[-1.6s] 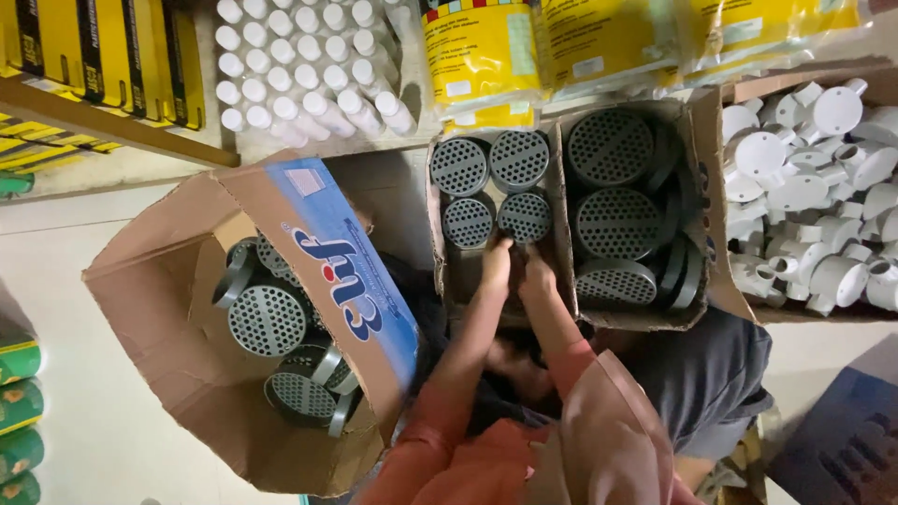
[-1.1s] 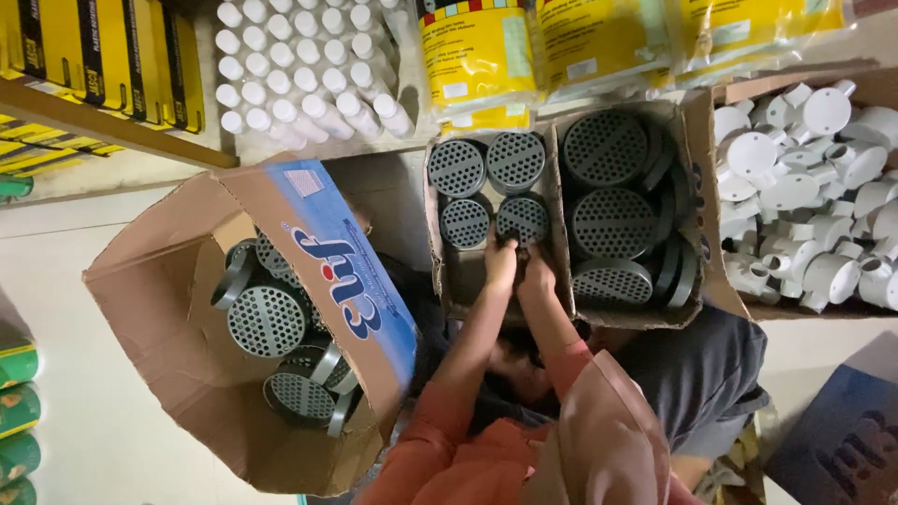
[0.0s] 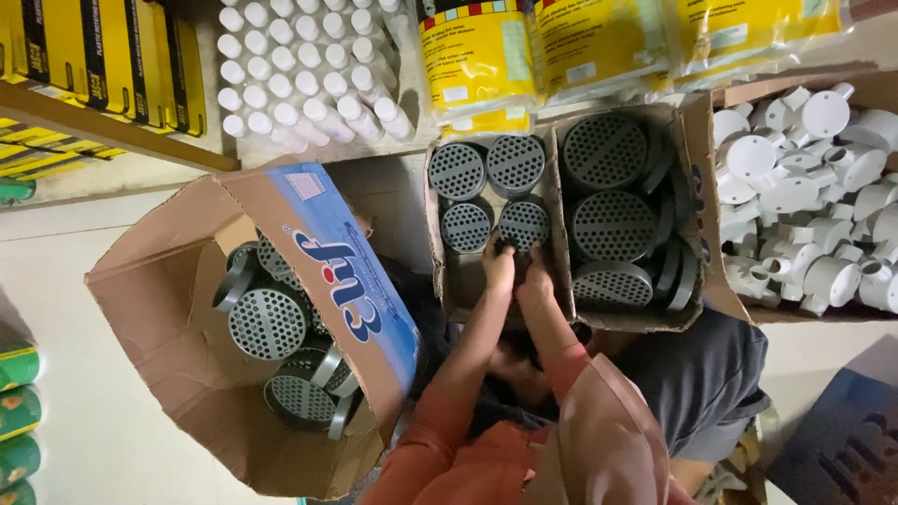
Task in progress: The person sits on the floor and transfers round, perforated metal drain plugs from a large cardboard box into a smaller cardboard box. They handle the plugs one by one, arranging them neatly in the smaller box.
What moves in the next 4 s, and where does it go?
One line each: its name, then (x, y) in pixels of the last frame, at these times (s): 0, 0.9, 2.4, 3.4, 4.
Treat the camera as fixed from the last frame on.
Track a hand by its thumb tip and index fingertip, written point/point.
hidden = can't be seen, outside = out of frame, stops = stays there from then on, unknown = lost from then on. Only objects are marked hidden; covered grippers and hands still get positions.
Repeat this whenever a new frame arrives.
small gray perforated drain plug: hidden hidden hidden (205, 293) (248, 232)
left hand: (510, 244)/(496, 230) (509, 240)/(498, 227) (518, 239)/(500, 225) (238, 376)/(256, 364) (290, 259)/(280, 220)
right hand: (532, 233)/(526, 248) (526, 228)/(525, 242) (517, 252)/(529, 240) (289, 317)/(285, 319) (230, 335)/(214, 333)

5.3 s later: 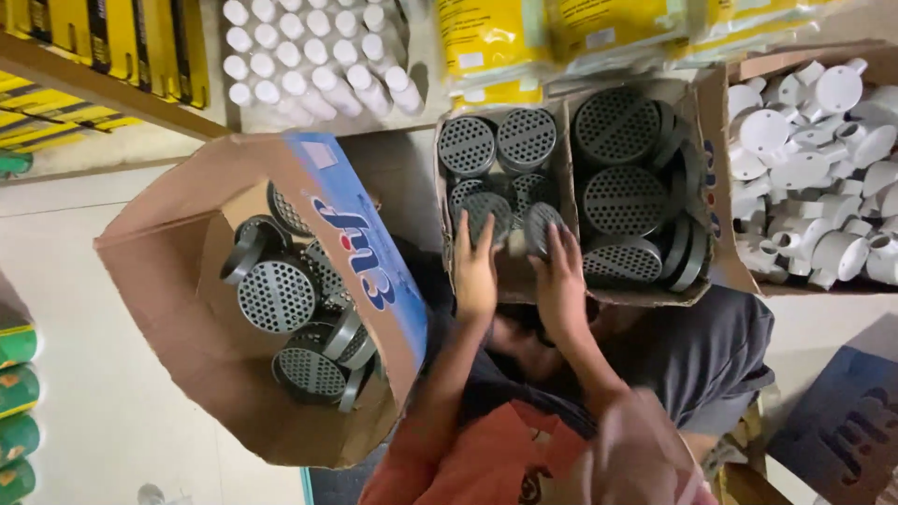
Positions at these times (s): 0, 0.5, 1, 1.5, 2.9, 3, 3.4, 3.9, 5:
small gray perforated drain plug: (484, 216) (474, 198) (457, 206) (457, 206) (457, 206) (457, 206) hidden hidden hidden
small gray perforated drain plug: (544, 229) (525, 196) (518, 202) (407, 273) hidden hidden hidden hidden hidden
small gray perforated drain plug: hidden hidden hidden (302, 277) (474, 235) (472, 222) (473, 199) (462, 212) (462, 212)
small gray perforated drain plug: hidden hidden hidden hidden (526, 205) (531, 209) (527, 195) hidden (494, 229)
left hand: (492, 241)/(491, 212) (476, 217)/(479, 197) (525, 281)/(509, 248) (284, 308)/(273, 285) (448, 259)/(433, 227) (465, 239)/(449, 206) (479, 221)/(469, 195) (498, 441)/(502, 384) (302, 444)/(295, 417)
right hand: (536, 255)/(555, 221) (519, 231)/(528, 196) (510, 238)/(529, 201) (271, 262)/(254, 262) (517, 225)/(542, 186) (512, 226)/(539, 191) (513, 222)/(534, 189) (464, 232)/(461, 204) (335, 290)/(343, 272)

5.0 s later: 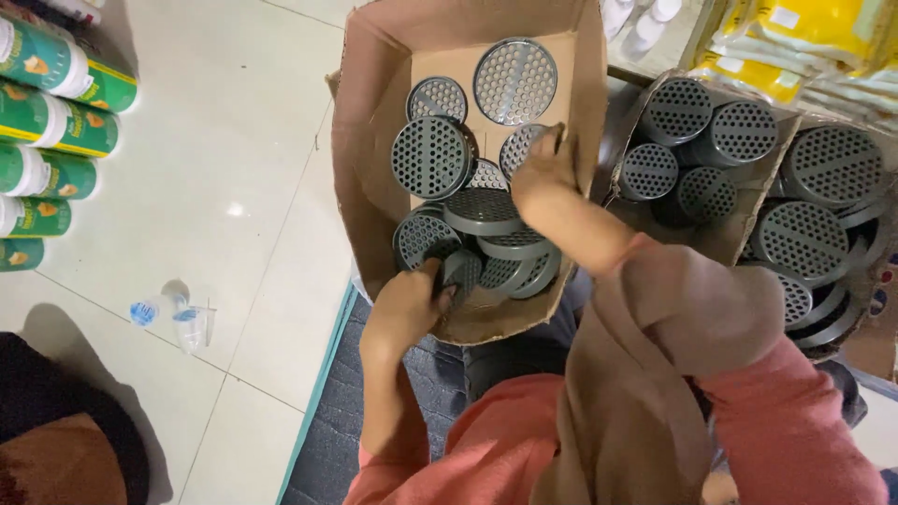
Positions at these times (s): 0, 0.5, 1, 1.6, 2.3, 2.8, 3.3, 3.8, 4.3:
small gray perforated drain plug: (459, 276) (468, 264) (477, 201) (462, 188) (552, 247) (677, 168) stops
small gray perforated drain plug: (526, 151) (538, 158) (556, 157) (520, 157) (842, 229) (751, 190) stops
small gray perforated drain plug: hidden hidden hidden hidden hidden hidden (651, 199) (622, 207) (649, 203)
left hand: (447, 295)/(439, 271) (455, 281)/(448, 256) (451, 232)/(424, 197) (449, 211)/(422, 193) (532, 286)/(488, 253) (665, 176)/(629, 179) (653, 200)/(614, 196) (617, 214)/(587, 218) (629, 208)/(601, 223)
right hand: (527, 174)/(531, 164) (559, 201)/(561, 200) (534, 189)/(529, 177) (489, 192)/(500, 189) (802, 268)/(796, 236) (700, 225)/(711, 225) (697, 232)/(693, 234) (694, 237)/(686, 234) (648, 214)/(658, 206)

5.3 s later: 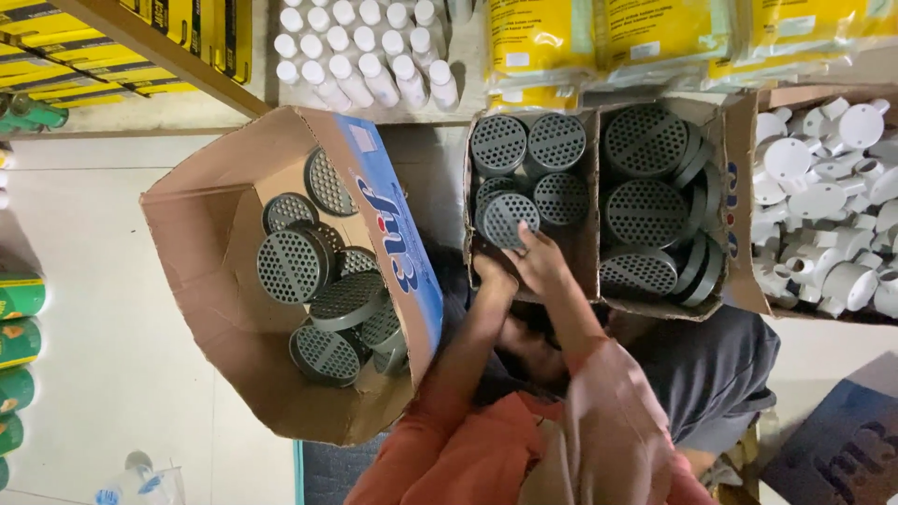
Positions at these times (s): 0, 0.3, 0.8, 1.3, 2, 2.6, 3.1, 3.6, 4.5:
small gray perforated drain plug: (508, 219) (506, 203) (502, 206) (498, 198) stops
left hand: (476, 234)/(492, 242) (476, 236)/(492, 241) (476, 222)/(494, 224) (474, 211)/(492, 211) (467, 206)/(486, 209) (534, 219)/(533, 224) (526, 214)/(522, 219) (528, 210)/(526, 228) (256, 283)/(270, 278)
right hand: (509, 243)/(517, 228) (507, 212)/(513, 228) (505, 214)/(520, 222) (497, 200)/(501, 215) (518, 256)/(519, 253) (540, 247)/(541, 255) (544, 249)/(540, 250) (540, 252)/(541, 250) (358, 291)/(336, 296)

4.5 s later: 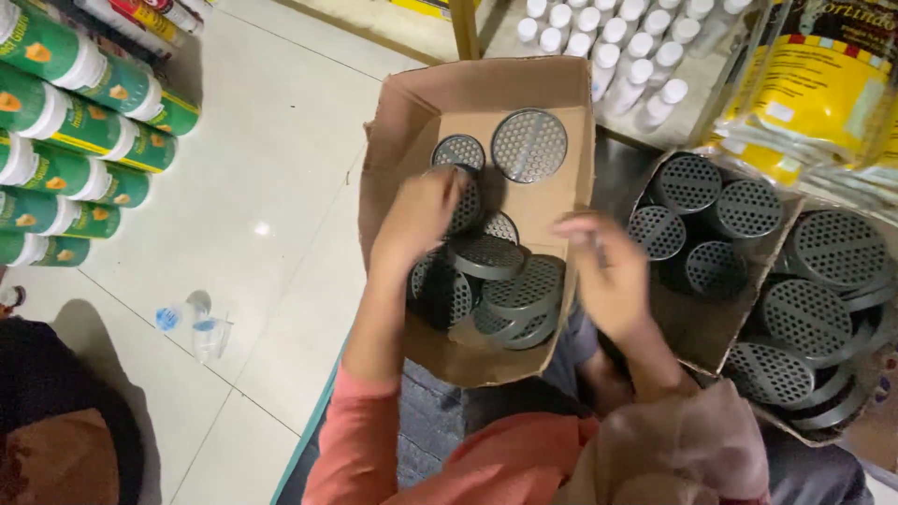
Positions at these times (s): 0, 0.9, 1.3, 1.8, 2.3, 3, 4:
small gray perforated drain plug: (457, 156) (532, 172) (726, 289) (737, 264) (740, 260) (725, 259) (725, 259)
stack of large perforated drain plugs: (452, 201) (442, 193) (442, 193) (442, 193) (442, 193) (455, 188) (501, 229)
left hand: (470, 188)/(470, 191) (514, 194)/(515, 199) (704, 292)/(697, 258) (728, 263)/(728, 234) (743, 283)/(745, 256) (487, 201)/(450, 159) (491, 237)/(460, 170)
right hand: (579, 234)/(563, 230) (632, 254)/(624, 224) (756, 301)/(757, 286) (705, 291)/(714, 285) (699, 303)/(710, 297) (540, 273)/(518, 272) (592, 277)/(607, 232)

